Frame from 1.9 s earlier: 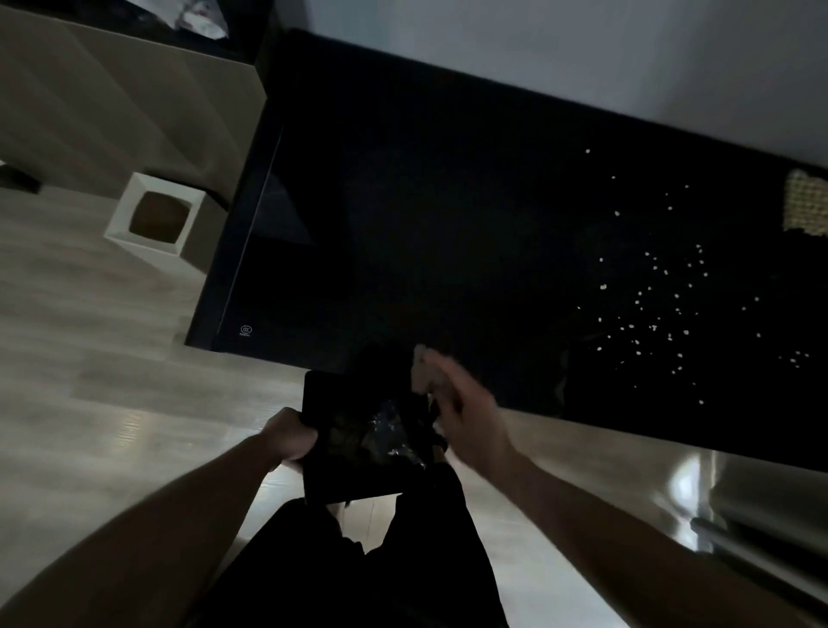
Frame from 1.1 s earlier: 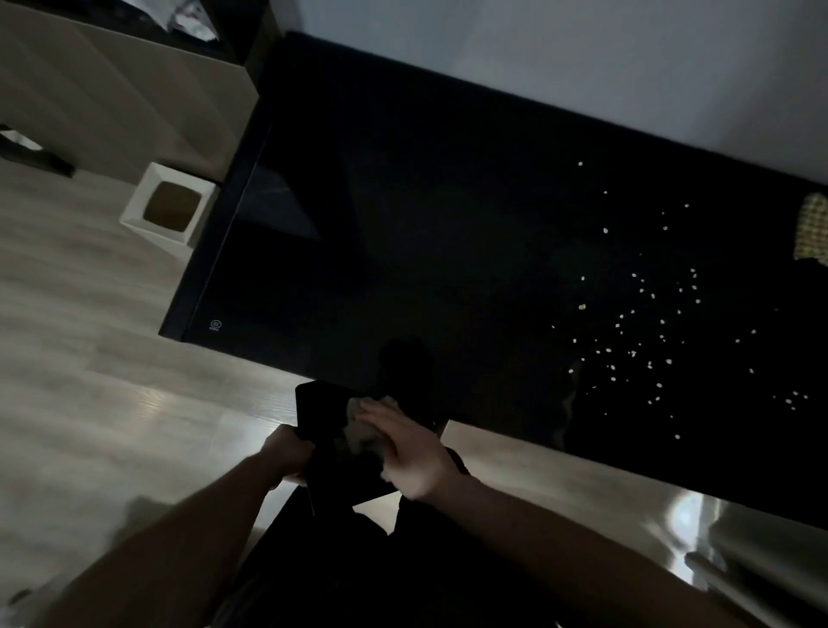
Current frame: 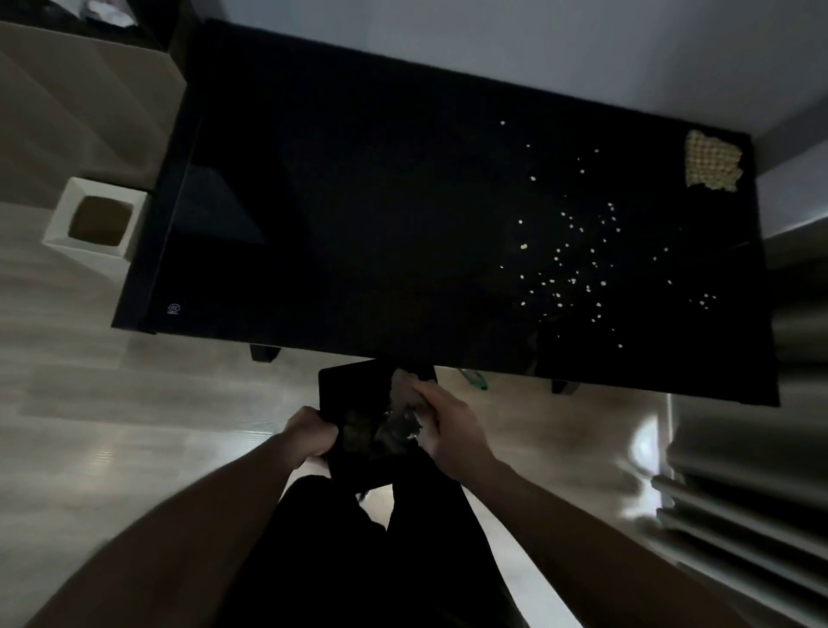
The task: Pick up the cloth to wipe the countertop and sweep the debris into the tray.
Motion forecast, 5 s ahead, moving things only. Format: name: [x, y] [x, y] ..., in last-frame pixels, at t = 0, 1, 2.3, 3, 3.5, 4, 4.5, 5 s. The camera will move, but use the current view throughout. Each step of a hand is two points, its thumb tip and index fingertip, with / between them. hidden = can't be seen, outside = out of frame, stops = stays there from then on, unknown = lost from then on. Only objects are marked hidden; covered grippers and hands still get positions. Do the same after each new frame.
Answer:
gray cleaning cloth: [408, 395] [634, 318] [572, 269] [496, 411] [534, 238] [489, 334] [557, 344] [604, 269]
black square bin: [378, 425] [442, 425] [472, 420] [463, 420] [466, 418] [463, 421] [481, 420] [488, 424]
small white crumbs: [577, 263] [577, 263] [588, 246] [603, 237] [603, 237] [603, 237] [603, 237] [601, 226]
left hand: [327, 436]/[327, 443] [399, 446]/[390, 453] [429, 431]/[418, 436] [421, 432]/[413, 436] [418, 434]/[412, 436] [414, 439]/[406, 441] [438, 428]/[426, 426] [444, 432]/[433, 429]
right hand: [418, 408]/[406, 379] [618, 332]/[630, 310] [574, 281]/[568, 255] [510, 421]/[483, 394] [540, 245]/[533, 221] [504, 351]/[480, 328] [573, 352]/[557, 327] [601, 293]/[596, 264]

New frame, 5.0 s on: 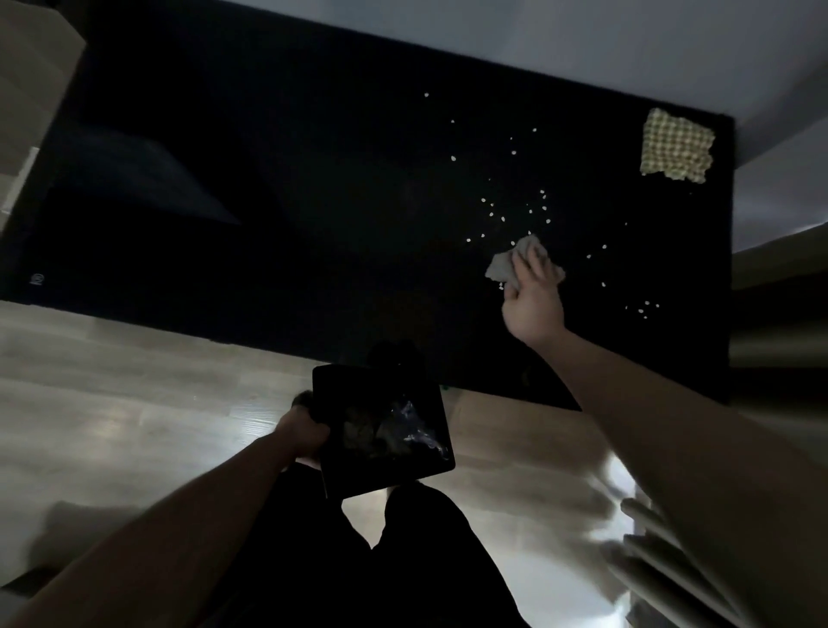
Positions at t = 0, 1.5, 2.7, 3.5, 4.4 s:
gray cleaning cloth: [520, 264] [463, 256] [472, 191] [414, 268] [388, 268]
black square bin: [383, 427] [385, 426] [382, 425] [384, 420] [374, 410]
small white crumbs: [515, 214] [489, 187] [496, 150] [618, 284] [618, 284]
right hand: [513, 292]/[513, 258] [465, 282]/[454, 248] [473, 209]/[470, 182] [437, 283]/[412, 251] [405, 290]/[383, 265]

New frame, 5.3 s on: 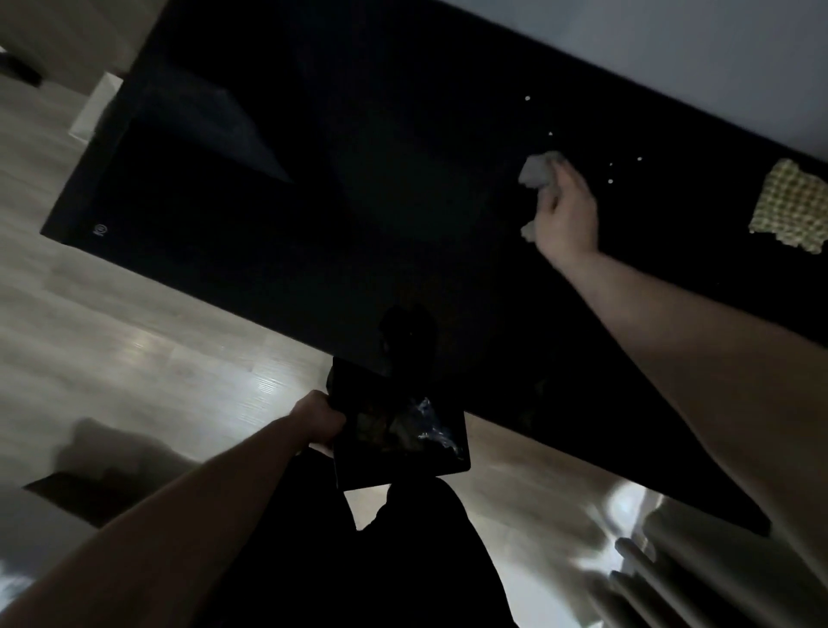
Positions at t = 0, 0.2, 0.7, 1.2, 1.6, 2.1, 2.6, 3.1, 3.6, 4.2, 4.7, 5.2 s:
gray cleaning cloth: [541, 180] [559, 120] [519, 108] [414, 312] [409, 408] [594, 292] [447, 476] [700, 442] [760, 367] [590, 441] [728, 353] [670, 331]
black square bin: [399, 421] [397, 419] [399, 414] [393, 420] [390, 429] [405, 442] [422, 453] [443, 465] [490, 480] [521, 486] stops
small white crumbs: [608, 163] [608, 163] [608, 163] [608, 163] [608, 163] [608, 163] [608, 163] [608, 163] [689, 350] [634, 175] stops
left hand: [339, 423]/[338, 428] [333, 422]/[342, 424] [336, 409]/[342, 412] [334, 419]/[334, 421] [344, 431]/[338, 432] [346, 443]/[345, 444] [363, 455]/[368, 457] [379, 465]/[378, 465] [434, 481]/[437, 488] [468, 487]/[464, 479] stops
right hand: [548, 191]/[549, 161] [574, 129]/[566, 112] [509, 134]/[511, 102] [425, 333]/[404, 308] [431, 420]/[405, 396] [580, 327]/[588, 289] [453, 497]/[443, 454] [695, 463]/[722, 423] [731, 384]/[752, 353] [605, 475]/[584, 440] [733, 377]/[730, 340] [666, 361]/[667, 324]

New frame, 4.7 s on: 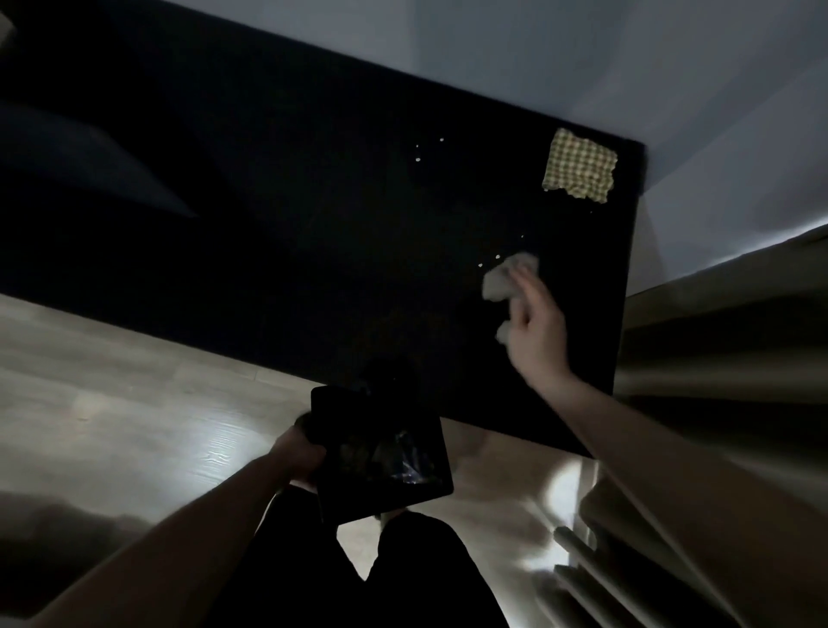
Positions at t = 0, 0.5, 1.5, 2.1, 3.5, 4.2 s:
gray cleaning cloth: [510, 282] [478, 278] [510, 253] [384, 322] [332, 438] [478, 272]
black square bin: [382, 453] [382, 450] [374, 448] [361, 440] [356, 451] [373, 460]
left hand: [319, 458]/[320, 458] [322, 454]/[323, 454] [310, 451]/[312, 455] [298, 445]/[297, 448] [297, 452]/[298, 453] [308, 470]/[308, 470]
right hand: [517, 302]/[510, 270] [480, 305]/[476, 273] [505, 279]/[506, 252] [405, 340]/[380, 312] [353, 451]/[323, 430] [480, 302]/[473, 270]

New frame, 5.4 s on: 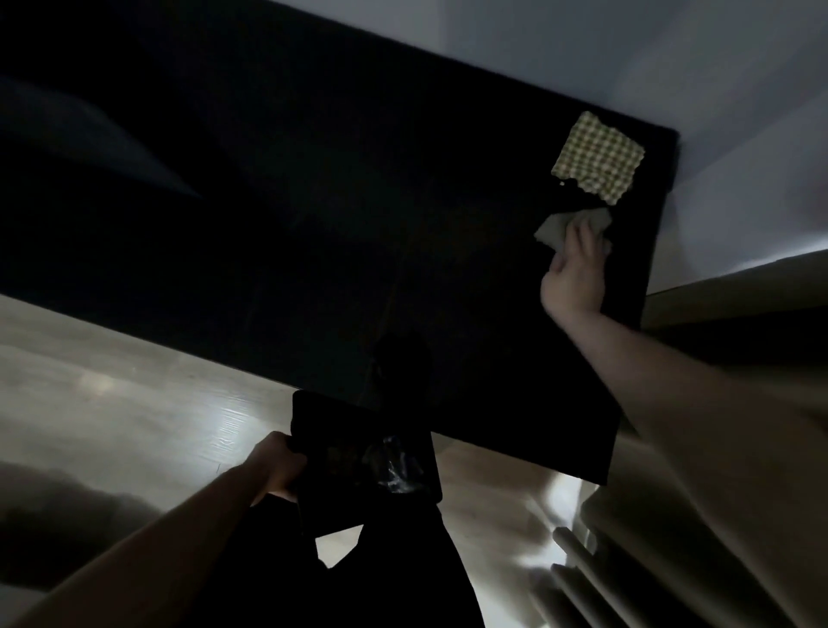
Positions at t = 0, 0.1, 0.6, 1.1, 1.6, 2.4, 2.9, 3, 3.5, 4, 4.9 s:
gray cleaning cloth: [574, 230] [532, 268] [389, 453] [551, 351] [419, 456] [386, 475] [420, 465] [393, 468] [98, 506] outside outside
black square bin: [366, 462] [369, 463] [372, 473] [380, 477] [378, 480] [373, 486] [316, 504] [287, 510] [53, 540] outside outside
left hand: [301, 466]/[306, 468] [301, 468]/[305, 470] [316, 476]/[310, 476] [313, 477]/[308, 475] [315, 479]/[309, 478] [313, 486]/[309, 484] [249, 525]/[249, 536] [215, 537]/[220, 543] outside outside outside
right hand: [565, 264]/[574, 229] [527, 301]/[529, 269] [414, 475]/[388, 440] [543, 387]/[544, 350] [442, 486]/[418, 445] [404, 486]/[396, 463] [435, 480]/[425, 445] [410, 488]/[400, 449] [112, 512]/[101, 468] outside outside

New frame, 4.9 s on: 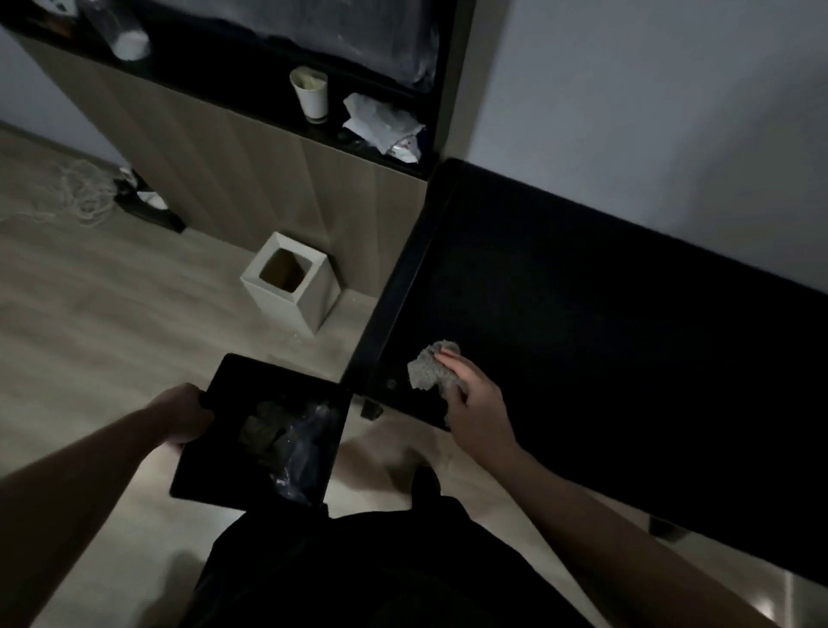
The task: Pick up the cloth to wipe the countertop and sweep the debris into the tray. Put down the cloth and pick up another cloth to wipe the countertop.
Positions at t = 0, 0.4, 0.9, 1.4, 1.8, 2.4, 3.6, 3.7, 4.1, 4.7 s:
gray cleaning cloth: [435, 368] [395, 325] [440, 246] [444, 237] [442, 238] [442, 246] [691, 508] [725, 514] outside outside
black square bin: [263, 434] [264, 353] [324, 321] [357, 318] [358, 318] [337, 297] [337, 297] [337, 297] hidden hidden
left hand: [204, 420]/[203, 431] [213, 335]/[212, 340] [287, 308]/[283, 318] [332, 302]/[327, 306] [333, 310]/[328, 310] [342, 271]/[354, 265] [666, 483]/[685, 482] [703, 493]/[729, 494] outside outside
right hand: [450, 382]/[437, 355] [402, 344]/[400, 315] [440, 260]/[445, 240] [427, 249]/[444, 230] [426, 251]/[443, 232] [427, 262]/[441, 242] [668, 533]/[765, 500] [697, 538]/[814, 514] [790, 526]/outside outside

